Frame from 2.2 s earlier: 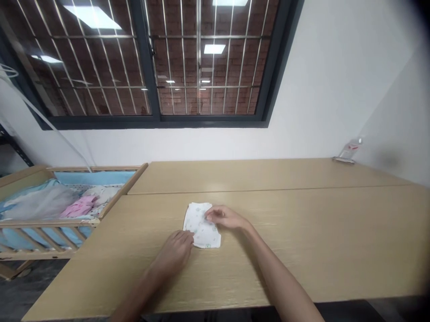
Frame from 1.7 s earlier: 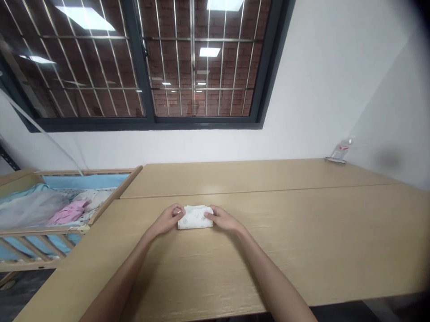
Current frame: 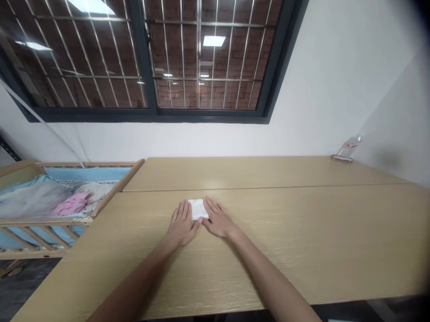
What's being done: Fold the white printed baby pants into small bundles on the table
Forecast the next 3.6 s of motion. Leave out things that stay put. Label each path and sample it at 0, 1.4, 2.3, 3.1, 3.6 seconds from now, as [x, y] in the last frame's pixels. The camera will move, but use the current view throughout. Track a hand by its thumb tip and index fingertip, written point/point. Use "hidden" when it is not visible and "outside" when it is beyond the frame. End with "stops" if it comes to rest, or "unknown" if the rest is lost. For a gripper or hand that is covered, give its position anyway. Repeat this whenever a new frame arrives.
white printed baby pants: [198, 209] [202, 216] [198, 215] [198, 217] [202, 218]
left hand: [200, 220]/[191, 202] [195, 214]/[191, 207] [208, 237]/[211, 228] [211, 245]/[212, 228] [191, 214]/[188, 221]
right hand: [201, 217]/[203, 200] [210, 201]/[216, 198] [202, 214]/[194, 204] [198, 208]/[194, 199] [215, 197]/[213, 193]

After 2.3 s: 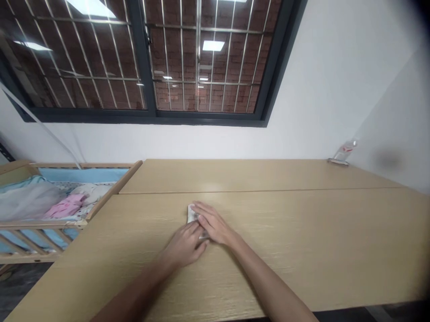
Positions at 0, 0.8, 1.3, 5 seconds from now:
white printed baby pants: [196, 218] [195, 220] [200, 221] outside
left hand: [205, 241]/[208, 232] [208, 250]/[209, 232] [188, 217]/[185, 225] outside
right hand: [199, 217]/[191, 207] [196, 211]/[191, 202] [213, 200]/[210, 196] [200, 284]/[187, 288]

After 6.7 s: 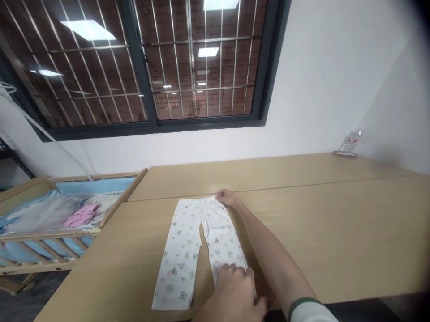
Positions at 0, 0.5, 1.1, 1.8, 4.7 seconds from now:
white printed baby pants: [200, 238] [199, 240] [188, 247] [180, 254] [183, 247]
left hand: [272, 297]/[255, 289] [249, 289]/[250, 294] [220, 275]/[225, 304] [159, 292]/[154, 316] [178, 313]/[179, 296]
right hand: [215, 197]/[217, 197] [215, 198]/[218, 197] [205, 189]/[207, 186] [177, 200]/[176, 196] [188, 289]/[186, 284]

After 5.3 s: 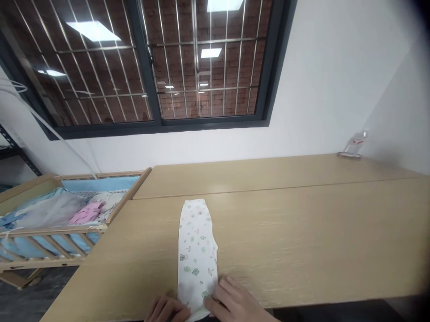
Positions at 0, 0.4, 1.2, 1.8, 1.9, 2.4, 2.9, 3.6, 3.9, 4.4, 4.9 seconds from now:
white printed baby pants: [198, 253] [203, 253] [205, 232] [199, 231] [199, 228] [198, 233] [201, 231] [199, 222] [196, 216] stops
right hand: [212, 305]/[207, 302] [223, 289]/[216, 282] [205, 207]/[204, 208] [187, 263]/[176, 249] [190, 253]/[180, 243] [194, 221]/[187, 210] [203, 218]/[200, 215] [209, 232]/[205, 226] [206, 213]/[204, 214] [208, 210]/[212, 202] [199, 223]/[195, 206]

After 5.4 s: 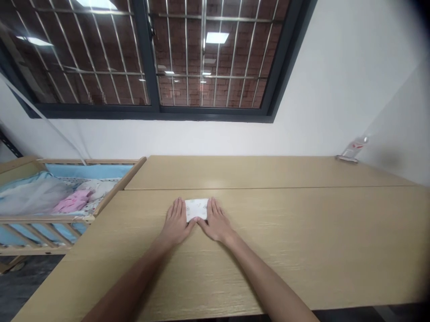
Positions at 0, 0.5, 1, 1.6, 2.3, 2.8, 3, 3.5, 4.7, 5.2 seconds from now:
white printed baby pants: [196, 209] [196, 210] [196, 210] [199, 207] [196, 209] [203, 216] [201, 216] [198, 212] [197, 215] [201, 216]
left hand: [195, 218]/[186, 200] [196, 224]/[195, 208] [196, 223]/[194, 209] [193, 214]/[196, 209] [188, 203]/[188, 204] [200, 221]/[192, 208] [195, 222]/[191, 212] [212, 239]/[210, 222] [214, 246]/[208, 227] [200, 224]/[197, 220]
right hand: [197, 217]/[209, 199] [201, 219]/[204, 200] [202, 221]/[205, 202] [208, 217]/[205, 200] [203, 210]/[205, 199] [209, 202]/[215, 199] [208, 205]/[212, 200] [203, 212]/[200, 198] [200, 214]/[197, 199] [208, 206]/[208, 193]

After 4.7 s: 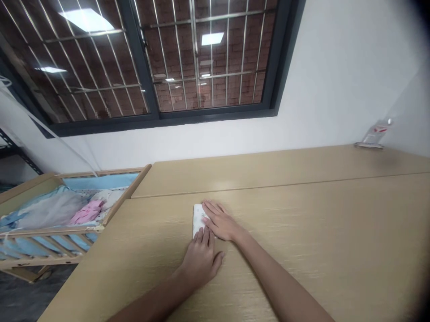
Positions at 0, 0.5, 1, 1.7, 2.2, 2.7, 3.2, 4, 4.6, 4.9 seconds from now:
white printed baby pants: [201, 220] [205, 221] [205, 222] [188, 273] outside outside outside outside outside outside
left hand: [221, 253]/[214, 232] [204, 230]/[201, 226] [199, 225]/[193, 230] [177, 280]/[170, 286] unknown
right hand: [204, 219]/[201, 204] [211, 210]/[212, 197] [212, 212]/[210, 202] [198, 260]/[198, 252] outside outside outside outside outside [217, 300]/[210, 271]

